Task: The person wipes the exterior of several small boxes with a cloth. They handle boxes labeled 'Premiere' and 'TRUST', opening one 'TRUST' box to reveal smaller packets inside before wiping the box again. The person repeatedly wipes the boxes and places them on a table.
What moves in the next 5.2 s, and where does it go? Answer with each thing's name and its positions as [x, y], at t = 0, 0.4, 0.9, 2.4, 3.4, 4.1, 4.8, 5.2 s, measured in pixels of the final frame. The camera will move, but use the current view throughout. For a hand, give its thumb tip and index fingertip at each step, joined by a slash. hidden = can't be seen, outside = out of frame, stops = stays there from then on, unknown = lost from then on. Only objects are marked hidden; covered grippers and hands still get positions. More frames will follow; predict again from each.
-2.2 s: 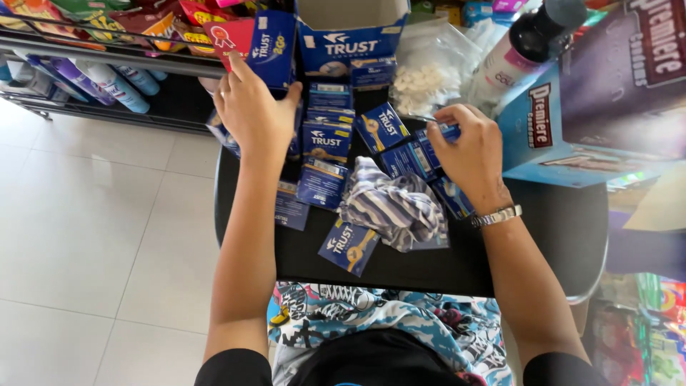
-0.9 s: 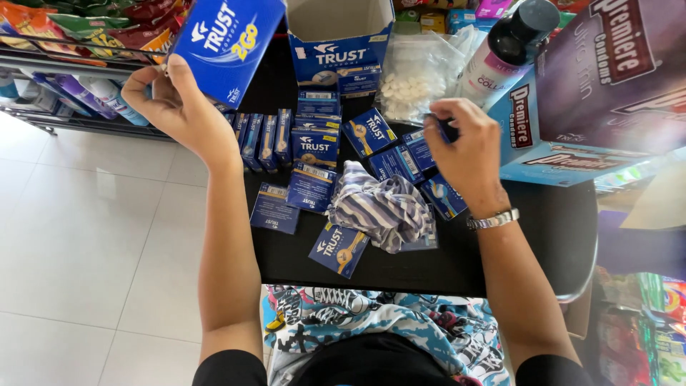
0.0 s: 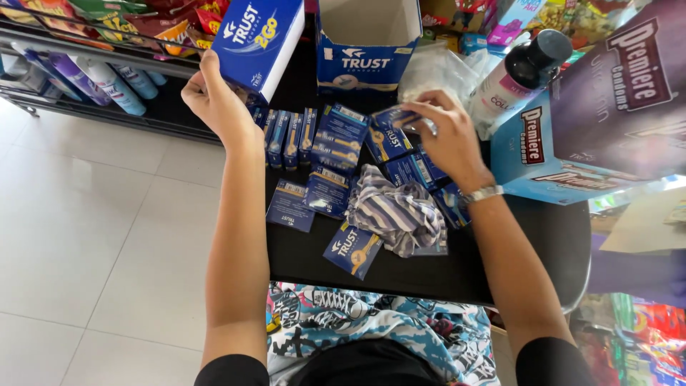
blue TRUST 2GO carton: [257, 43] [264, 40] [406, 103] [467, 122] [441, 161] [441, 163] [416, 160] [412, 164]
small blue TRUST pack: [397, 120] [404, 142] [403, 151] stops
left hand: [203, 54]/[205, 69] [213, 52]/[208, 64] [343, 96]/[318, 88] [271, 86]/[256, 95] [407, 190]/[410, 142] [401, 188]/[418, 148] [379, 123]/[367, 98] [382, 127]/[367, 111]
right hand: [418, 125]/[405, 109] [429, 157]/[422, 139] [462, 166]/[463, 111] [471, 149]/[482, 114] [470, 195]/[472, 122] [475, 197]/[468, 126] [457, 190]/[448, 128] [444, 191]/[446, 126]

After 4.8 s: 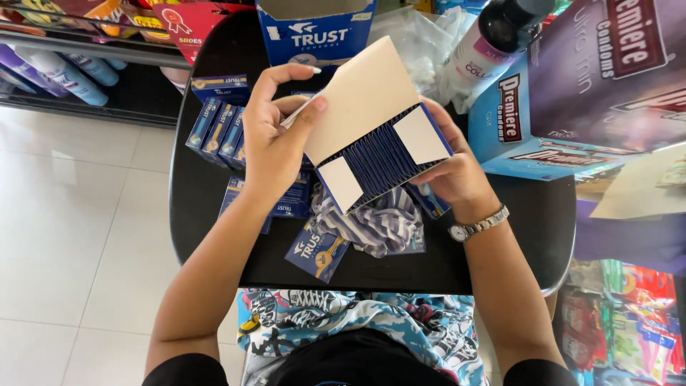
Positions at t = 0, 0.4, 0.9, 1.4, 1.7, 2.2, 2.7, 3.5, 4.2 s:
blue TRUST 2GO carton: [375, 139] [368, 146] [366, 147] [370, 141] [371, 141] [366, 155] [372, 162] [397, 118] [432, 76]
bunch of blue foil packets: [381, 159] [373, 167] [380, 156] [388, 153] [385, 155] [388, 174] [406, 192] hidden hidden
left hand: [324, 102]/[308, 73] [328, 107]/[310, 88] [325, 105]/[313, 92] [344, 147]/[334, 126] [362, 176]/[345, 128] [318, 187]/[327, 148] [327, 194]/[332, 148] [338, 96]/[337, 55] [368, 125]/[334, 91]
right hand: [424, 168]/[412, 99] [406, 173]/[405, 99] [445, 111]/[446, 94] [433, 125]/[422, 107] [419, 131]/[426, 109] [418, 139]/[424, 120] [422, 132]/[404, 125] [442, 156]/[474, 125] [460, 118]/[474, 124]

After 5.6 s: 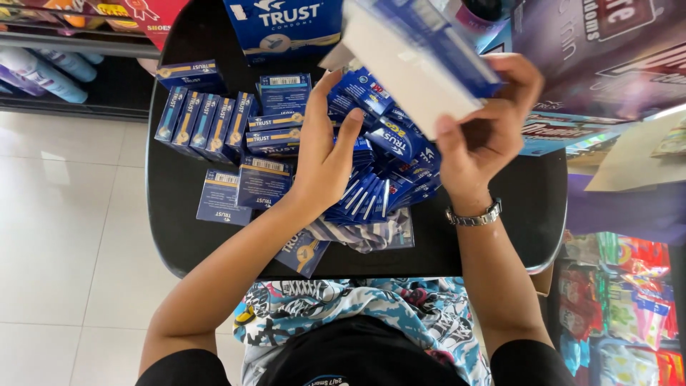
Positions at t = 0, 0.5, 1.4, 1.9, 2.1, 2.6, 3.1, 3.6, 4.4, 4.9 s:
blue TRUST 2GO carton: [420, 62] [403, 86] [365, 60] [210, 28] [216, 24] [398, 117] [477, 209] [545, 256] [564, 249] [479, 281]
left hand: [356, 114]/[333, 75] [350, 108]/[324, 68] [270, 73]/[267, 44] [122, 74]/[138, 19] [123, 65]/[139, 17] [291, 80]/[307, 61] [335, 162]/[337, 131] [514, 282]/[537, 272] [538, 248]/[604, 222] [464, 250]/[494, 232]
right hand: [441, 120]/[457, 116] [461, 110]/[467, 101] [535, 86]/[469, 33] [428, 101]/[418, 82] [414, 106]/[409, 87] [389, 168]/[431, 71] [491, 256]/[536, 167] [539, 285]/[585, 233] [540, 300]/[586, 243] [547, 323]/[551, 242]

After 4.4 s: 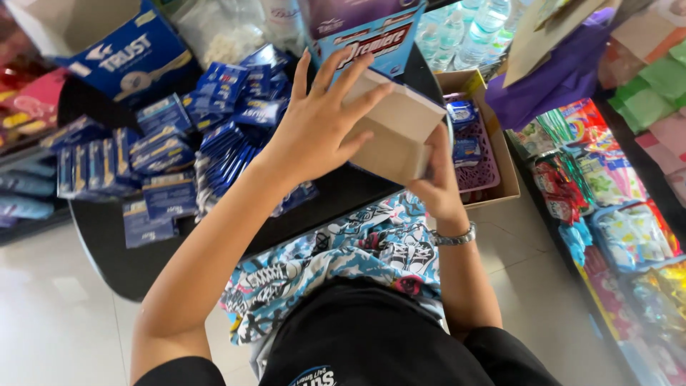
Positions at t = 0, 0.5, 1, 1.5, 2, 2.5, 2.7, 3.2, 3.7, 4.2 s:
blue TRUST 2GO carton: [394, 129] [323, 187] [208, 132] [165, 91] [151, 88] [165, 88] [144, 100] [165, 106] [152, 122] [136, 129]
striped cloth: [219, 201] [219, 201] [219, 201] [252, 190] [277, 129] [280, 72] [216, 121] [217, 149] [215, 169] [212, 191]
left hand: [369, 137]/[388, 86] [283, 163]/[309, 138] [137, 113]/[182, 94] [94, 111]/[131, 78] [101, 125]/[128, 88] [112, 129]/[138, 82] [116, 154]/[123, 97] [108, 144]/[124, 93] [105, 157]/[123, 115] [128, 154]/[130, 132]
right hand: [411, 184]/[421, 116] [398, 196]/[368, 126] [309, 141]/[293, 49] [265, 189]/[244, 161] [294, 97]/[282, 98] [323, 78]/[323, 41] [185, 118]/[180, 94] [187, 168]/[179, 136] [198, 173]/[182, 145] [198, 180]/[178, 152]

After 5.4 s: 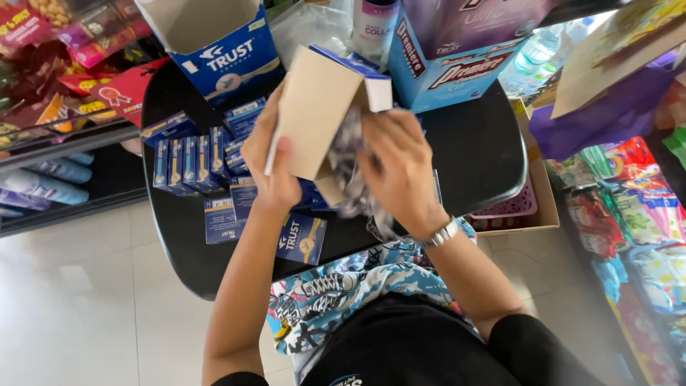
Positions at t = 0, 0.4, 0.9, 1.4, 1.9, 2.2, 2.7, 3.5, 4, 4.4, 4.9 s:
blue TRUST 2GO carton: [324, 113] [351, 139] [334, 120] [342, 99] [334, 115] [342, 123] [322, 116] [342, 128] [339, 137] [384, 180] [398, 189]
striped cloth: [359, 172] [352, 201] [514, 124] [306, 157] [381, 150] [430, 128] [339, 217] [364, 185] [419, 192] [463, 183] [458, 168]
left hand: [279, 132]/[284, 92] [316, 157]/[323, 120] [283, 136]/[299, 115] [306, 142]/[318, 119] [273, 137]/[314, 114] [266, 140]/[305, 112] [257, 136]/[252, 114] [312, 146]/[338, 116] [326, 164]/[325, 113] [366, 199]/[383, 158] [378, 196]/[392, 185]
right hand: [356, 158]/[357, 140] [351, 156]/[352, 132] [551, 132]/[559, 98] [323, 179]/[306, 129] [399, 121]/[386, 92] [432, 130]/[432, 93] [342, 223]/[324, 205] [349, 186]/[361, 148] [448, 169]/[434, 126] [475, 148]/[435, 116] [464, 120]/[437, 115]

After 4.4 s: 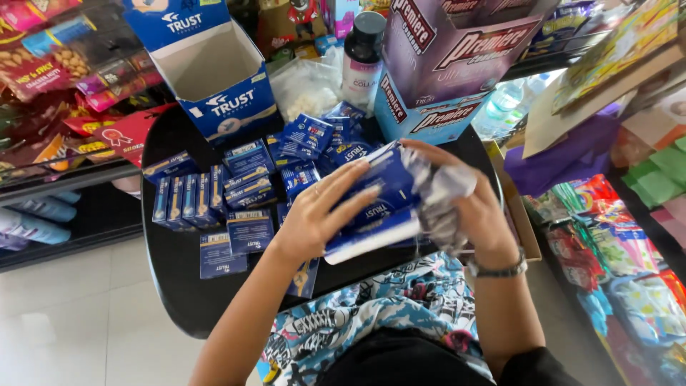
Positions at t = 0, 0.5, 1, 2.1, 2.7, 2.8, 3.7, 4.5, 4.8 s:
blue TRUST 2GO carton: [373, 202] [385, 212] [383, 218] [318, 200] [312, 168] [304, 170] [324, 225] [326, 221] [334, 223]
striped cloth: [442, 204] [439, 194] [439, 189] [382, 243] [373, 239] [370, 246] [383, 206] [376, 268] [382, 244]
left hand: [357, 220]/[371, 182] [367, 217]/[380, 206] [370, 217]/[377, 210] [304, 166]/[300, 157] [284, 169]/[312, 157] [254, 158]/[307, 142] [250, 181]/[347, 176] [249, 190]/[335, 174] [259, 203]/[341, 180]
right hand: [450, 172]/[415, 147] [442, 152]/[418, 148] [441, 167]/[410, 159] [369, 237]/[393, 213] [368, 223]/[386, 213] [369, 232]/[380, 215] [380, 183]/[382, 155] [381, 240]/[376, 224] [386, 227]/[380, 209]

